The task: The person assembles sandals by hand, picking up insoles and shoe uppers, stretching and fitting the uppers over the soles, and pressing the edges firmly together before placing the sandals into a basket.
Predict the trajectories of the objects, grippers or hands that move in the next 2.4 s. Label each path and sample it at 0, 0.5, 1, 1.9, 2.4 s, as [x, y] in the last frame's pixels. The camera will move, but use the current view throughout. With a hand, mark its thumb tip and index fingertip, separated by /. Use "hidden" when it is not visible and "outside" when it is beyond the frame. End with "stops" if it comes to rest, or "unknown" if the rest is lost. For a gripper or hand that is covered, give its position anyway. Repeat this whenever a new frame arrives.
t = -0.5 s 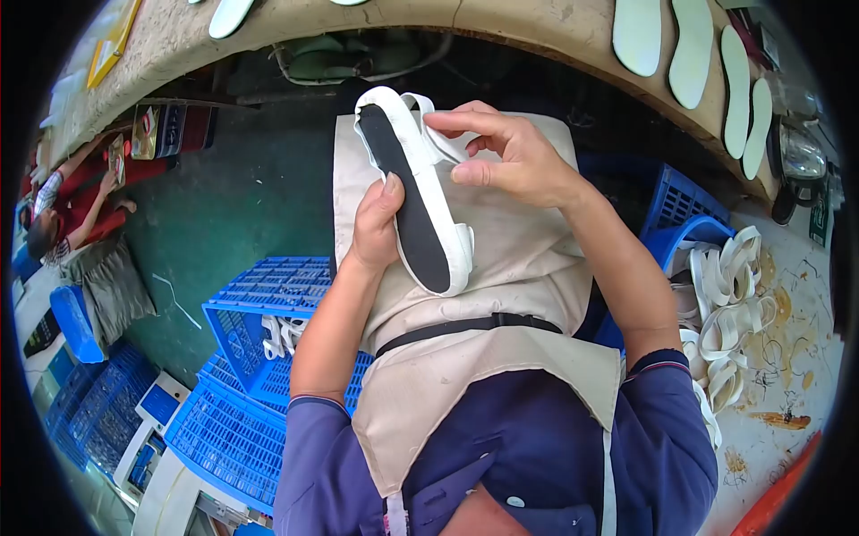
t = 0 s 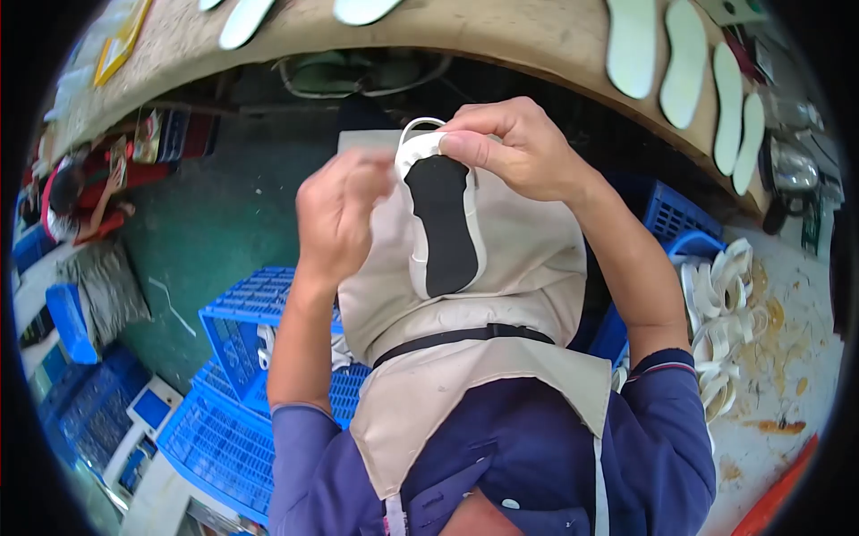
white sandal with black sole: [442, 214] [424, 225] [401, 217] [400, 222] [414, 225]
left hand: [370, 156]/[389, 184] [375, 171]/[387, 184] [335, 174]/[388, 164] [340, 183]/[390, 175] [369, 202]/[393, 187]
right hand: [442, 144]/[446, 154] [426, 175]/[436, 185] [462, 178]/[453, 179] [413, 218]/[419, 226] [438, 220]/[437, 225]

